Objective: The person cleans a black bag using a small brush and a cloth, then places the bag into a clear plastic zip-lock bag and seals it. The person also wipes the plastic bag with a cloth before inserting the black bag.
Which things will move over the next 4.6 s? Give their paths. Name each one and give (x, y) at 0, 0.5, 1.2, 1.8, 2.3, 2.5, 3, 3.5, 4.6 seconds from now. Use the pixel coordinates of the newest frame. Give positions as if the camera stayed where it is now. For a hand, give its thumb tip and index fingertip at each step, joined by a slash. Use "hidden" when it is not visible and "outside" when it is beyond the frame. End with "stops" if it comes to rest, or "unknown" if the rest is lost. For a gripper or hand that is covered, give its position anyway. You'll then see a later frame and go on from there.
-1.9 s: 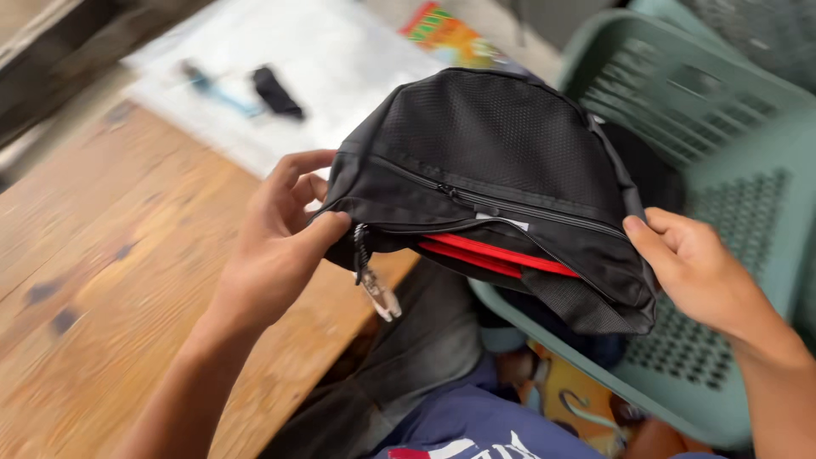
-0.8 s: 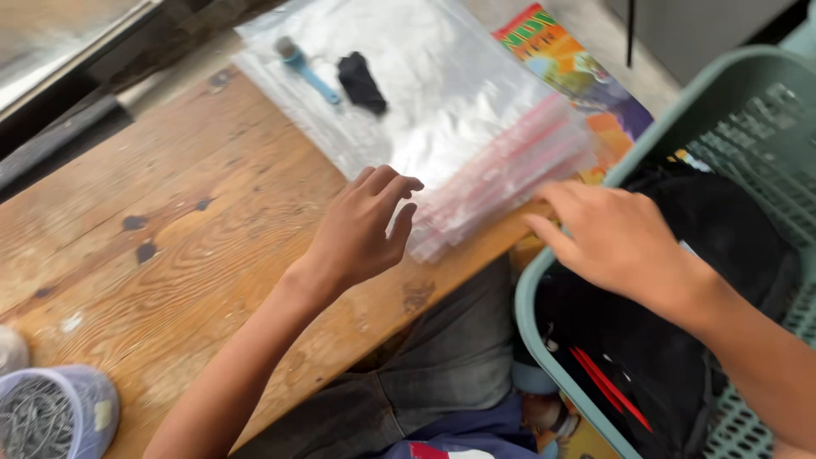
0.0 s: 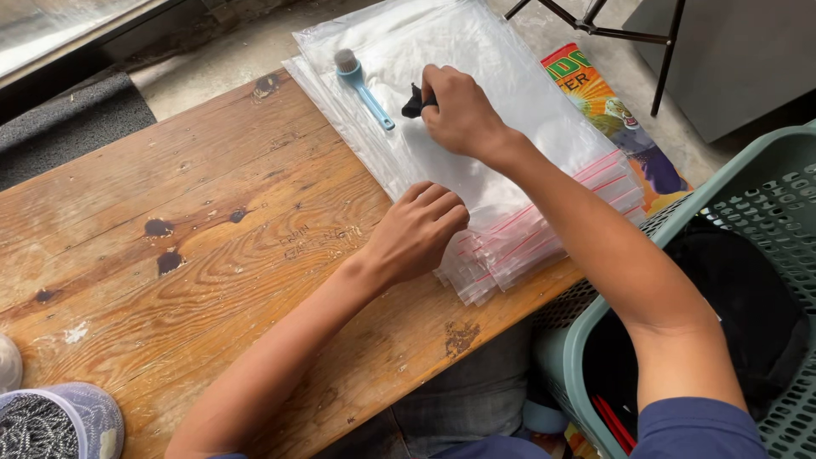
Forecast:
small black cloth: (420, 101) (388, 108) (345, 117) (180, 224) (161, 433) outside outside (117, 406) (220, 172)
clear zip-lock bag with red seal: hidden hidden (331, 248) (264, 242) (265, 278) (262, 280) (272, 287) (279, 281) (311, 277)
left hand: (451, 216)/(456, 226) (449, 228)/(434, 236) (262, 307)/(266, 313) (200, 317)/(211, 285) (201, 311)/(204, 267) (210, 311)/(211, 265) (224, 315)/(222, 266) (249, 381)/(155, 307) (255, 353)/(198, 277)
right hand: (437, 107)/(429, 102) (354, 118)/(387, 111) (363, 136)/(369, 97) (248, 211)/(223, 190) (269, 406)/(246, 407) (273, 414)/(252, 416) (303, 427)/(277, 436) (229, 371)/(217, 367) (262, 158)/(250, 148)

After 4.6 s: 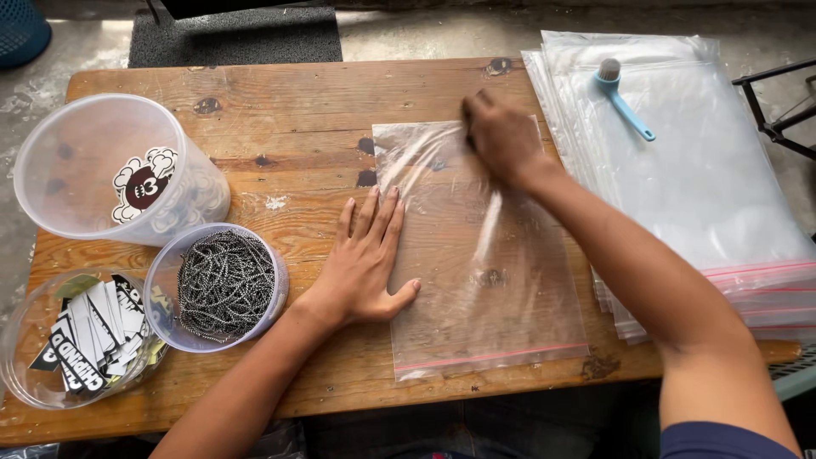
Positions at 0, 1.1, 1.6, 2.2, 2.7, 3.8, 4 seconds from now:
small black cloth: (469, 125) (450, 277) (457, 288) (395, 393) (576, 294) (574, 261) (584, 293)
clear zip-lock bag with red seal: (478, 249) (474, 248) (477, 242) (480, 240) (473, 237) (504, 266) (527, 260)
left hand: (415, 292)/(402, 204) (436, 298)/(437, 229) (452, 278)/(467, 232) (454, 276)/(469, 231) (462, 311)/(476, 245) (406, 217)/(418, 219) (408, 199)/(433, 208)
right hand: (473, 127)/(467, 115) (458, 309)/(454, 299) (462, 313)/(457, 298) (424, 420)/(407, 416) (575, 316)/(581, 313) (586, 277)/(548, 237) (659, 209)/(539, 275)

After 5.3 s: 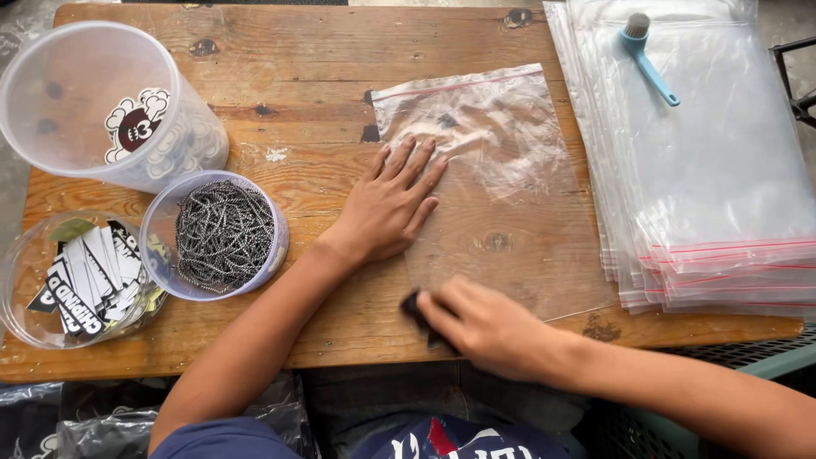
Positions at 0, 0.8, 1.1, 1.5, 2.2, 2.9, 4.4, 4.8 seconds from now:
small black cloth: (423, 316) (444, 253) (415, 177) (413, 88) (496, 61) (494, 118) (585, 265) (438, 338)
left hand: (437, 202)/(448, 162) (422, 270)/(436, 155) (440, 292)/(402, 153) (441, 284)/(409, 152) (437, 285)/(424, 159) (448, 267)/(438, 184) (460, 288)/(480, 223) (463, 283)/(479, 221)
right hand: (439, 319)/(422, 303) (461, 249)/(447, 237) (403, 166)/(400, 152) (414, 75)/(421, 76) (498, 61)/(510, 51) (497, 133)/(509, 119) (605, 292)/(610, 282) (455, 350)/(457, 340)

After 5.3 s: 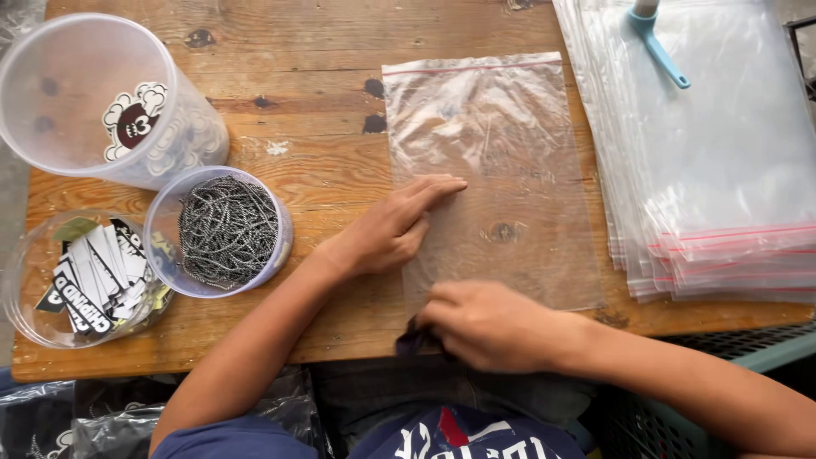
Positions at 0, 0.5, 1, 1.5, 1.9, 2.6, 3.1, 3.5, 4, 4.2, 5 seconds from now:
small black cloth: (418, 340) (394, 118) (496, 118) (709, 142) (733, 165) stops
clear zip-lock bag with red seal: (491, 191) (493, 197) (489, 197) (486, 182) (501, 122) (462, 162) (466, 154) (465, 154) (459, 143) (453, 137) (453, 137)
left hand: (416, 219)/(465, 187) (413, 248)/(409, 134) (449, 264)/(457, 231) (471, 234)/(469, 237) (442, 105)/(451, 118) (478, 284)/(474, 254) (479, 251)/(467, 248) (469, 268)/(471, 233) (433, 277)/(413, 233) (521, 299)/(510, 245) (655, 417)/(648, 384)
right hand: (436, 333)/(428, 323) (399, 115)/(400, 100) (503, 103)/(506, 89) (735, 135)/(744, 123) (659, 247)/(613, 156) (562, 212)/(589, 196) (515, 261)/(522, 252) (524, 237)/(526, 239) (564, 245)/(570, 226) (608, 293)/(618, 269) outside

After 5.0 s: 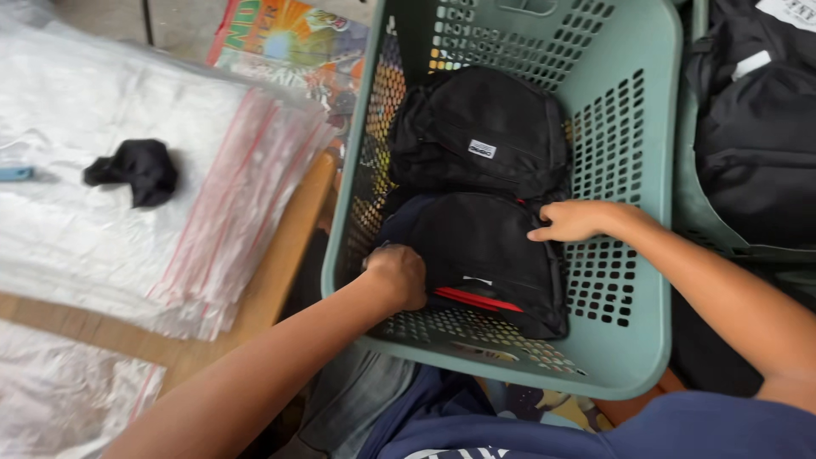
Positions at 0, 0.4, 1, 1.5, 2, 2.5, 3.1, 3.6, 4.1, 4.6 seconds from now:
black waist bag with red trim: (478, 261) (481, 261) (458, 239) (105, 429) (61, 454) (52, 455) (57, 450) outside outside (87, 433)
left hand: (424, 284)/(402, 269) (417, 259)/(398, 237) (307, 202)/(315, 212) outside outside outside outside outside outside outside
right hand: (526, 233)/(546, 216) (511, 231)/(536, 201) (510, 166)/(491, 147) (160, 288)/(136, 266) (98, 371)/(140, 305) outside/(34, 452) outside/(33, 453) outside outside (59, 373)/(74, 298)

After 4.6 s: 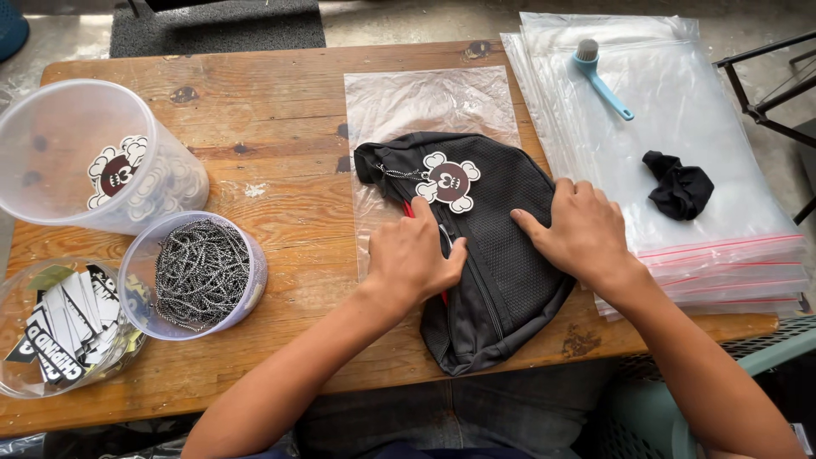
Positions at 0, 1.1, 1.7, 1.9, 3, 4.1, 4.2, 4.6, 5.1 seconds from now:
black waist bag with red trim: (478, 249) (481, 233) (485, 259) (488, 263) (499, 254) (540, 284) (548, 287) (567, 278) (563, 303)
clear zip-lock bag with red seal: (427, 140) (427, 140) (427, 140) (427, 140) (427, 140) (427, 140) (433, 176) (439, 164) (434, 150)
left hand: (463, 245)/(423, 221) (408, 186)/(413, 195) (438, 181)/(444, 195) (445, 195)/(430, 193) (475, 200)/(467, 193) (455, 283)/(458, 256) (446, 305)/(449, 276) (466, 268)/(469, 250) (457, 236)/(453, 237)
right hand: (516, 210)/(561, 188) (535, 203)/(533, 196) (535, 215)/(531, 206) (527, 217)/(520, 205) (546, 218)/(555, 192) (534, 245)/(565, 211) (545, 251)/(574, 221) (570, 254)/(599, 225) (568, 289)/(589, 251)

